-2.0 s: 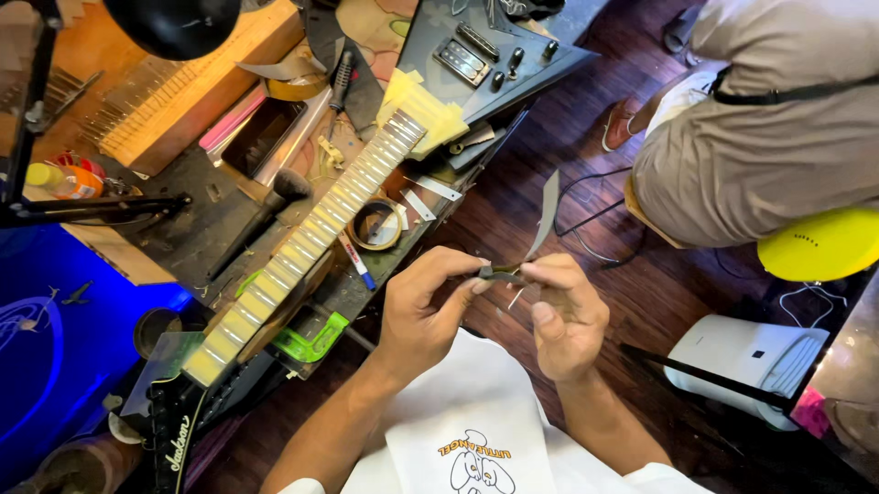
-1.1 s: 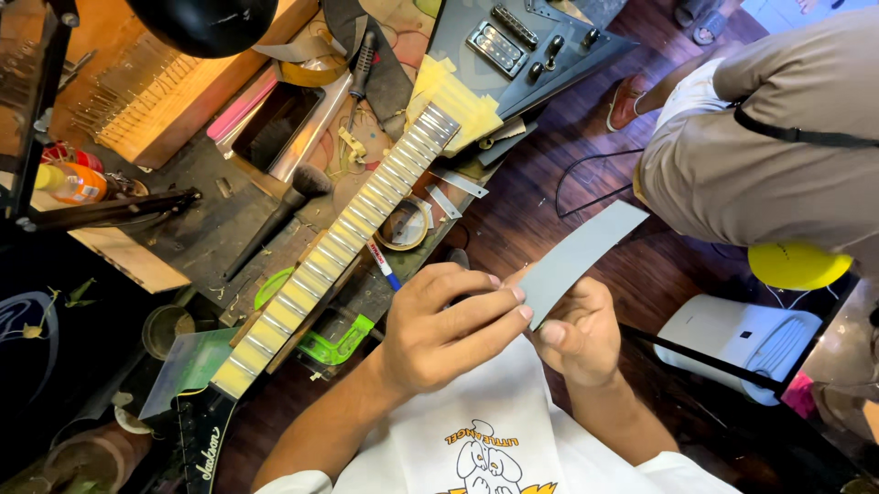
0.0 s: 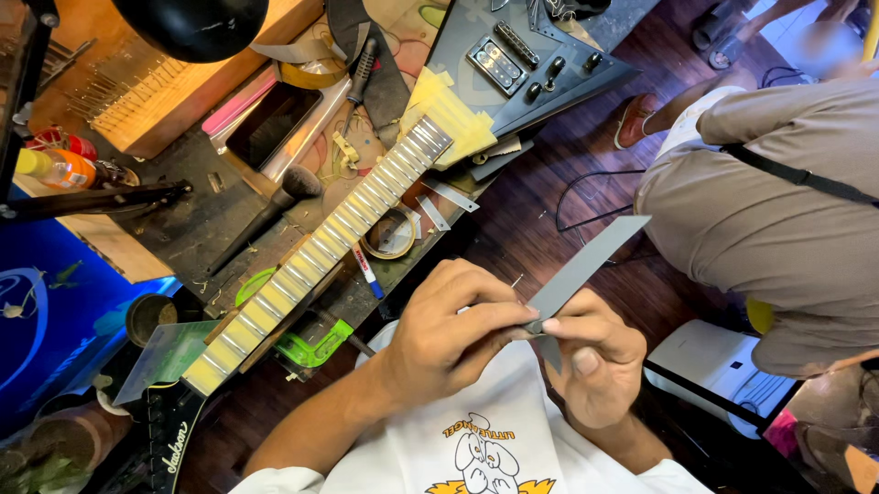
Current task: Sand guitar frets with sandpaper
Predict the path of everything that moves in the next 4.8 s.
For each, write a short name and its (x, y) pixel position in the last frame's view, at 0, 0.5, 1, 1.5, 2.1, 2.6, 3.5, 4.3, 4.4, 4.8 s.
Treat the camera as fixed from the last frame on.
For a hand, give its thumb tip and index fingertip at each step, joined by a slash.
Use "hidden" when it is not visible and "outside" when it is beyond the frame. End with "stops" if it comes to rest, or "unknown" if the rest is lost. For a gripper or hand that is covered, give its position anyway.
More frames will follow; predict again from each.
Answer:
grey sandpaper strip: (570, 277) (580, 278) (574, 286) (610, 273) (511, 286) (471, 198) (425, 209) (367, 193) (400, 203) (382, 195)
left hand: (526, 333)/(537, 313) (518, 320)/(523, 309) (496, 285)/(492, 285) (534, 275)/(524, 258) (445, 260)/(448, 265) (289, 326)/(241, 299) (271, 333)/(221, 310) (273, 340)/(225, 316) stops
right hand: (578, 349)/(544, 330) (560, 375)/(534, 324) (579, 319)/(563, 300) (543, 265)/(538, 262) (464, 263)/(455, 266) (422, 189)/(422, 179) (402, 172)/(400, 161) (389, 157)/(379, 153) (391, 161)/(389, 153) (385, 150)/(381, 139)

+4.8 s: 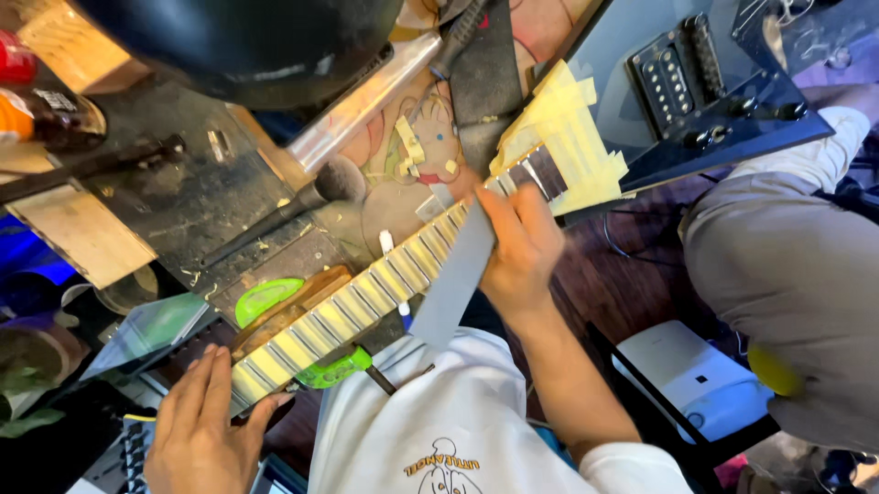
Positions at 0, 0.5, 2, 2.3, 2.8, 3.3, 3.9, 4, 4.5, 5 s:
grey sandpaper strip: (460, 263) (479, 287) (443, 260) (485, 303) (521, 324) (558, 297) (420, 239) (454, 283) (474, 302) (417, 240)
right hand: (478, 198)/(477, 182) (492, 224)/(489, 214) (486, 212)/(484, 207) (496, 239)/(504, 228) (510, 263)/(522, 253) (497, 246)/(501, 241) (483, 202)/(472, 199) (479, 211)/(480, 210) (489, 230)/(494, 224) (494, 209)/(477, 204)

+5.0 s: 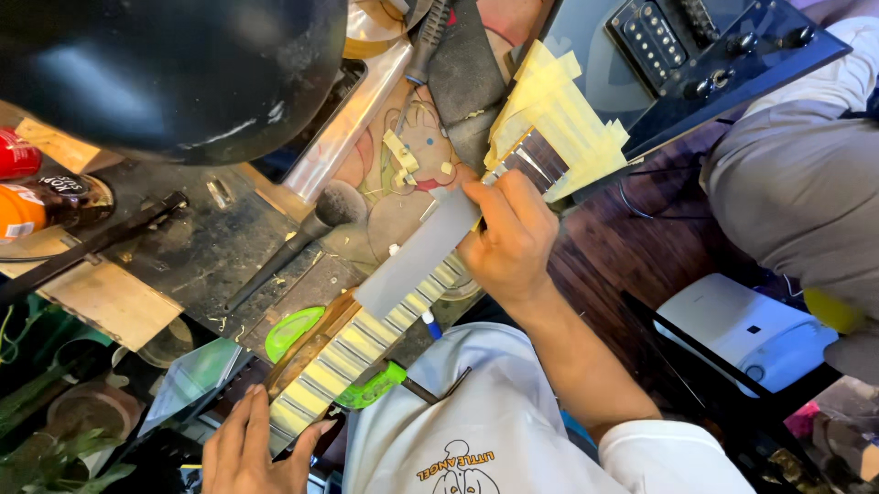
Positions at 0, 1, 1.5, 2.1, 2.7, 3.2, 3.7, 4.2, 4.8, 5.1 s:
grey sandpaper strip: (423, 247) (560, 307) (606, 312) (451, 244) (500, 278) (452, 264) (501, 301) (453, 263) (538, 303) (522, 302)
right hand: (495, 201)/(476, 199) (507, 236)/(512, 228) (542, 251)/(549, 242) (472, 198)/(470, 192) (489, 207)/(490, 202) (500, 218)/(477, 189) (498, 226)/(501, 220) (483, 202)/(481, 200) (513, 234)/(522, 227) (504, 231)/(516, 224)

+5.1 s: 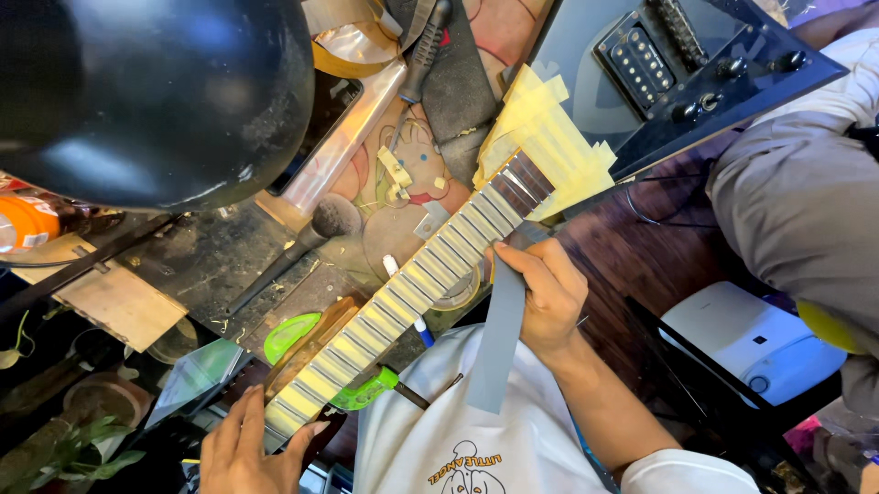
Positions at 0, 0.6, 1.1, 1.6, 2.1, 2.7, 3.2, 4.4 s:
grey sandpaper strip: (501, 322) (450, 281) (516, 317) (425, 264) (485, 308) (500, 319) (499, 326) (552, 339)
right hand: (487, 253)/(497, 247) (479, 231)/(464, 223) (494, 247)/(497, 239) (475, 220)/(464, 216) (480, 243)/(473, 231) (500, 246)/(505, 239) (496, 245)/(492, 234) (511, 273)/(520, 265)

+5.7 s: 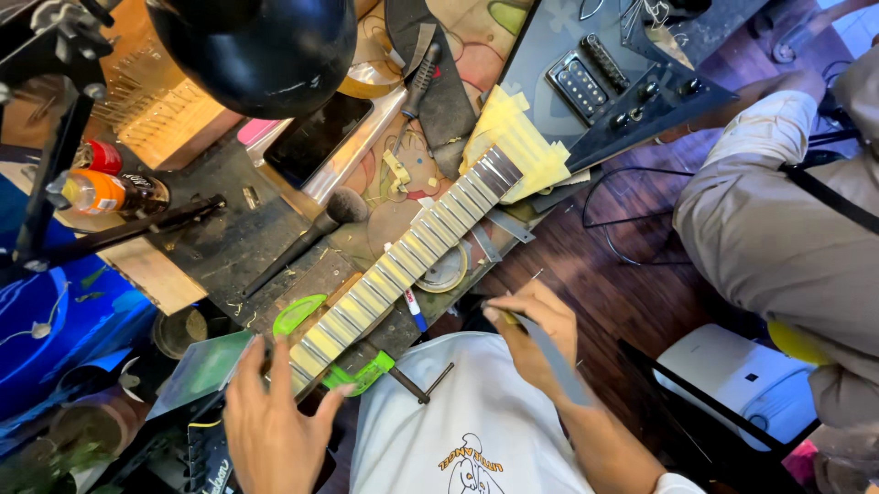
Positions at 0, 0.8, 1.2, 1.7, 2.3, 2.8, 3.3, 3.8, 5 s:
grey sandpaper strip: (549, 350) (618, 383) (502, 243) (468, 240) (558, 342) (715, 420) (722, 409) (729, 397) (705, 386)
left hand: (352, 394)/(277, 340) (523, 400)/(527, 393) (306, 376)/(305, 369) (286, 336)/(287, 328) (443, 344)/(445, 328) (625, 421)/(630, 404) (623, 405)/(617, 395) (675, 434)/(673, 420) (661, 453)/(664, 440)
right hand: (491, 308)/(491, 300) (532, 396)/(524, 373) (468, 222)/(467, 219) (442, 193)/(443, 190) (499, 316)/(497, 307) (623, 411)/(629, 382) (709, 477)/(703, 459) (666, 427)/(671, 420) (673, 460)/(662, 419)

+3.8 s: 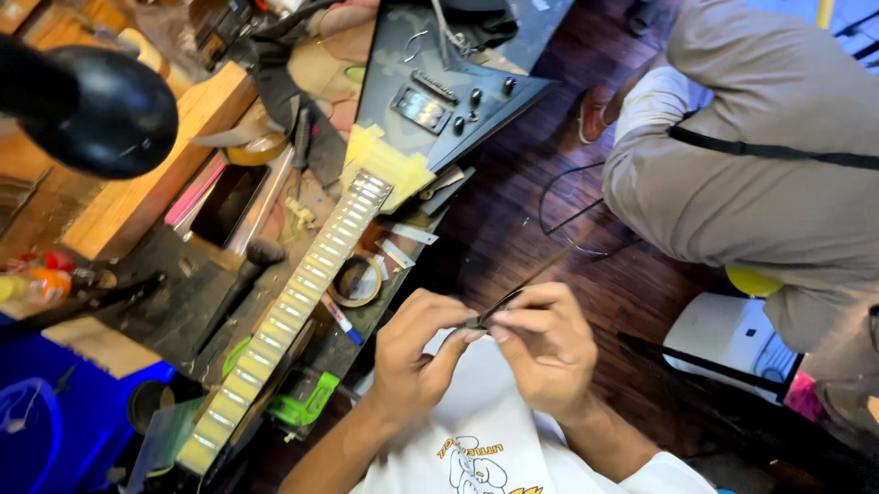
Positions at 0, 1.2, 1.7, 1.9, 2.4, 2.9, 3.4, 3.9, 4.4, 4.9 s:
grey sandpaper strip: (516, 290) (476, 280) (457, 287) (449, 294) (471, 303) (481, 355) (463, 408) (426, 381) (398, 256) (366, 268)
left hand: (473, 327)/(472, 318) (438, 334)/(436, 324) (437, 355)/(436, 344) (436, 346)/(430, 344) (428, 360)/(432, 355) (441, 367)/(432, 355) (388, 376)/(402, 373) (353, 360)/(358, 364) (241, 461)/(155, 443) (215, 463)/(184, 438)
right hand: (488, 333)/(487, 325) (497, 358)/(477, 325) (490, 371)/(475, 345) (501, 364)/(477, 328) (479, 389)/(458, 362) (449, 385)/(440, 344) (428, 364)/(416, 356) (379, 349)/(366, 347) (360, 244)/(359, 238) (348, 235)/(342, 229)

